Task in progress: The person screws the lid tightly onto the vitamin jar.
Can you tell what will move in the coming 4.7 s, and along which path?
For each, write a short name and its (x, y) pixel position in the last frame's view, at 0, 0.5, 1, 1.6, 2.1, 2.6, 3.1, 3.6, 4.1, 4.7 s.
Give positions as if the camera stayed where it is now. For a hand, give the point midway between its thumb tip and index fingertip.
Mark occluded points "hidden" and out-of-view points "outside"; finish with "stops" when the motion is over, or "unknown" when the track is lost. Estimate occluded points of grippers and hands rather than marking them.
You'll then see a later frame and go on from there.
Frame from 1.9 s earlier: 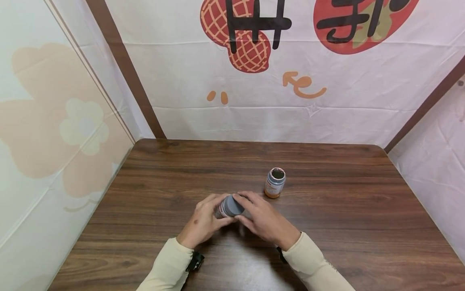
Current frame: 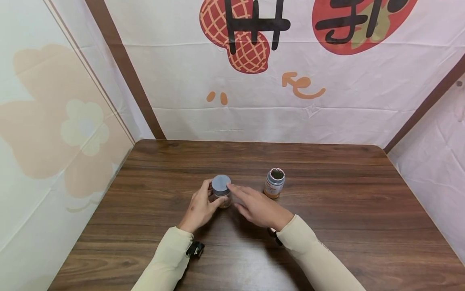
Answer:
vitamin jar with gray lid: (222, 190) (218, 184) (216, 180) stops
left hand: (212, 188) (209, 182) (206, 177) (205, 175) (203, 179) (204, 195) (221, 204) (229, 198) (237, 195) (244, 186)
right hand: (222, 195) (220, 188) (217, 183) (217, 180) (218, 181) (222, 193) (230, 202) (240, 209) (254, 212) (262, 214)

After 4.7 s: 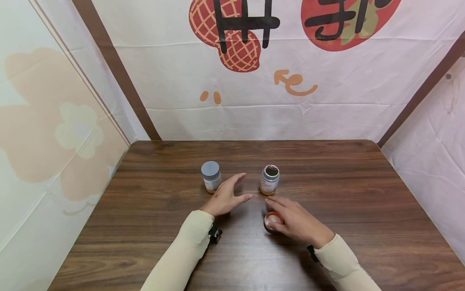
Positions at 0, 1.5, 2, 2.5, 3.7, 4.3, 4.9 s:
vitamin jar with white label: (270, 179) (270, 179) (270, 179) (270, 180) (258, 192) (253, 198) (250, 201)
gray lid with orange inside: (273, 221) (274, 222) (274, 222) (273, 222) (273, 216) (272, 207) (270, 203)
left hand: (239, 184) (260, 175) (261, 175) (260, 176) (250, 190) (245, 196) (243, 200)
right hand: (258, 211) (261, 221) (262, 223) (261, 222) (261, 217) (259, 208) (256, 203)

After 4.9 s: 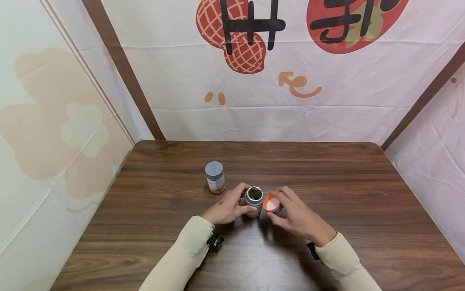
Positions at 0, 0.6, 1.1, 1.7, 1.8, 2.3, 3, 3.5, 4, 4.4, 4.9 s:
gray lid with orange inside: (273, 204) (272, 202) (267, 198) (265, 199) (265, 200) (267, 203) stops
left hand: (246, 200) (245, 200) (244, 201) (247, 202) (248, 203) (253, 203) stops

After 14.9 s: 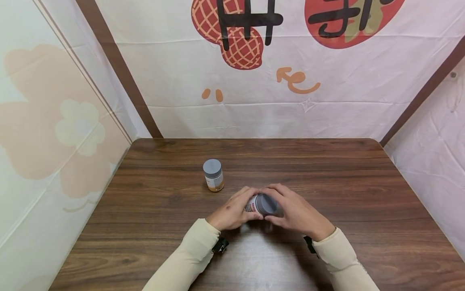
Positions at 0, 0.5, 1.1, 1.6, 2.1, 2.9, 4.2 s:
vitamin jar with white label: (253, 205) (253, 205) (253, 204) (254, 205) (255, 206) (257, 204) (264, 191)
gray lid with orange inside: (267, 205) (266, 203) (267, 205) (267, 204) (268, 204) (262, 200) (264, 179)
left hand: (254, 204) (254, 203) (254, 204) (255, 204) (257, 204) (252, 203) (252, 184)
right hand: (252, 204) (254, 204) (254, 204) (253, 204) (255, 204) (255, 200) (258, 184)

